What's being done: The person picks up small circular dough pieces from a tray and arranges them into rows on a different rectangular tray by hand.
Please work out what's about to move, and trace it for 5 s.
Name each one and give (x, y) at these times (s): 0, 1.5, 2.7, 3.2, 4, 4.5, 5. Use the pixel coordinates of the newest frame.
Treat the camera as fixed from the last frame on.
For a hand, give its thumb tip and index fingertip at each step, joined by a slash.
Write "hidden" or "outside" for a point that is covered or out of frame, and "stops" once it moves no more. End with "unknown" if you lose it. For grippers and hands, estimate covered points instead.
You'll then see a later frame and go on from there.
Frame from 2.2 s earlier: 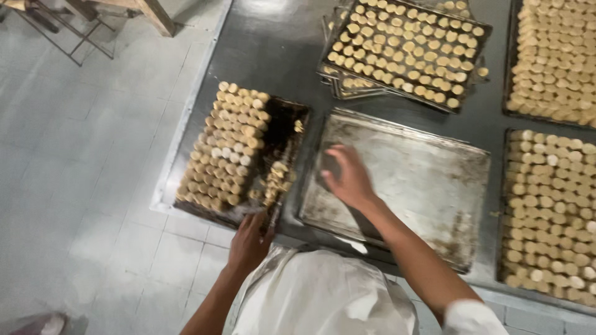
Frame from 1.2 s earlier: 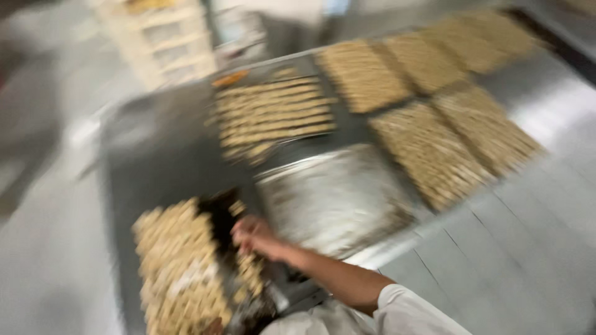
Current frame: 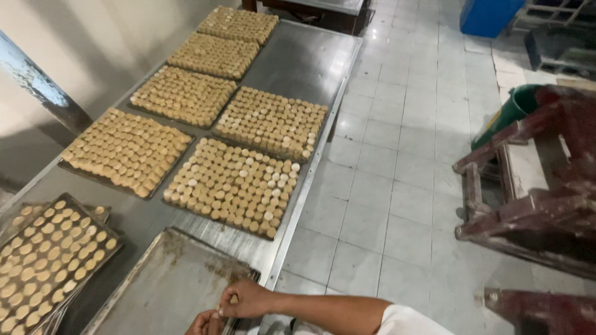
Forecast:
stack of round dough pieces: (222, 310) (253, 274) (243, 297) (265, 315) (265, 296) (252, 318) outside
left hand: (218, 304)/(218, 304) (246, 277)/(244, 283) (233, 303)/(230, 305) (257, 320)/(256, 320) (250, 304)/(249, 307) (245, 327)/(242, 331) outside
right hand: (221, 312)/(225, 309) (255, 277)/(253, 283) (243, 306)/(244, 300) (270, 315)/(273, 317) (268, 295)/(268, 299) (260, 315)/(259, 319) outside

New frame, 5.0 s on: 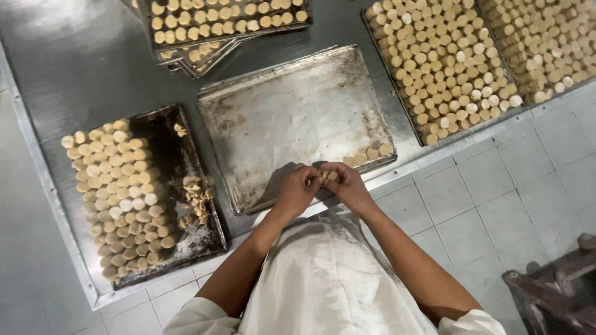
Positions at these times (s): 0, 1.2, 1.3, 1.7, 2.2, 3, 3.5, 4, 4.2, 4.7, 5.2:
stack of round dough pieces: (329, 176) (306, 188) (300, 189) (289, 190) hidden hidden hidden hidden hidden hidden hidden
stack of round dough pieces: hidden hidden hidden hidden (123, 154) (136, 144) (133, 164) (204, 170) (246, 165) (281, 160) (258, 182)
left hand: (321, 179)/(318, 176) (298, 191)/(295, 189) (291, 191)/(289, 190) (278, 193)/(278, 189) (220, 235)/(219, 229) (192, 305)/(189, 300) (196, 271)/(193, 270) (203, 186)/(200, 186) (235, 172)/(233, 174) (232, 181)/(233, 177) (246, 192)/(242, 192)
right hand: (326, 181)/(324, 170) (313, 189)/(308, 191) (310, 191)/(304, 188) (300, 196)/(296, 173) (253, 186)/(248, 177) (153, 149)/(145, 141) (156, 167)/(138, 159) (199, 175)/(199, 172) (234, 171)/(236, 168) (279, 160)/(277, 151) (260, 183)/(258, 173)

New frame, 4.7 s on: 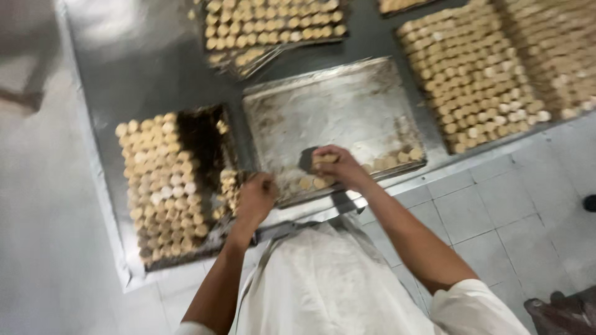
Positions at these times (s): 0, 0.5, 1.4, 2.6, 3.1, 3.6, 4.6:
stack of round dough pieces: (323, 161) (301, 181) (283, 193) (306, 169) (314, 165) (335, 157) (371, 149)
left hand: (272, 182)/(273, 179) (285, 194)/(281, 193) (279, 198)/(278, 195) (283, 176)/(279, 177) (292, 175)/(288, 177) (321, 166)/(315, 168) (357, 154)/(353, 155)
right hand: (317, 164)/(315, 156) (298, 186)/(295, 177) (289, 194)/(291, 194) (305, 172)/(301, 165) (309, 172)/(305, 164) (327, 167)/(324, 161) (359, 157)/(364, 153)

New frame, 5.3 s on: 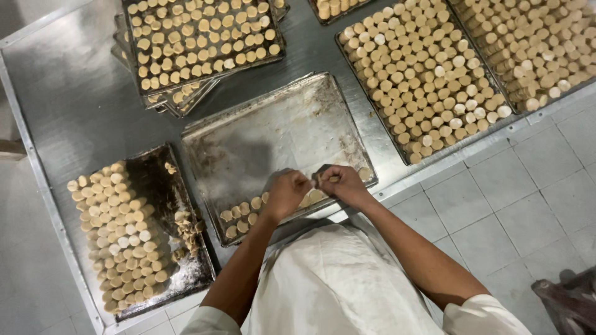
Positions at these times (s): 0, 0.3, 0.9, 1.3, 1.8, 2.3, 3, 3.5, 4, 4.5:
stack of round dough pieces: (321, 180) (328, 175) (348, 164) (369, 156) (383, 155) (375, 155) (358, 151) (349, 149) (340, 151) (342, 148)
left hand: (310, 182)/(304, 184) (313, 178)/(310, 177) (340, 165)/(339, 164) (343, 161)/(337, 162) (357, 160)/(352, 162) (361, 158)/(356, 159) (353, 150)/(351, 151) (344, 150)/(340, 152) (330, 154)/(324, 158) (335, 153)/(333, 153)
right hand: (319, 183)/(322, 184) (326, 180)/(331, 178) (350, 169)/(344, 158) (365, 163)/(362, 152) (376, 159)/(375, 154) (377, 155)/(375, 157) (361, 149)/(355, 145) (354, 150)/(348, 144) (345, 152)/(338, 143) (345, 151)/(348, 149)

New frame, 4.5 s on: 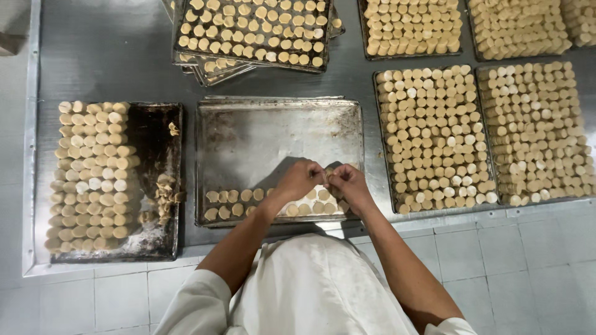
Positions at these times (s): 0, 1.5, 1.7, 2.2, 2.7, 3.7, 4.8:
stack of round dough pieces: (329, 174) (292, 189) (293, 187) (310, 174) hidden hidden hidden
stack of round dough pieces: hidden hidden hidden hidden (130, 146) (130, 146) (150, 139)
left hand: (321, 176)/(319, 175) (284, 183)/(280, 182) (282, 182)/(282, 181) (296, 171)/(294, 172) (248, 167)/(248, 165) (149, 247)/(148, 243) (117, 245)/(118, 243)
right hand: (330, 177)/(334, 176) (302, 188)/(299, 191) (301, 189)/(298, 190) (311, 177)/(311, 176) (302, 169)/(304, 167) (130, 157)/(118, 139) (139, 148)/(128, 140)

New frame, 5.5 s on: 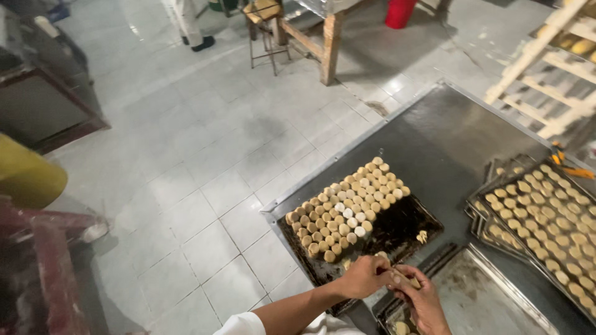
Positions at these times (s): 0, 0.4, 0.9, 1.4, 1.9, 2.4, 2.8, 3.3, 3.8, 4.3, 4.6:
stack of round dough pieces: (402, 279) (422, 324) outside outside outside outside outside (435, 334) outside stops
left hand: (389, 277)/(386, 276) (413, 316)/(414, 312) outside outside outside outside outside (443, 331)/(440, 327) (438, 318)/(431, 314) (445, 321)/(437, 317) outside/(456, 334)
right hand: (398, 274)/(397, 270) (437, 328)/(436, 323) outside outside outside outside outside outside/(445, 329) outside/(452, 327) outside outside

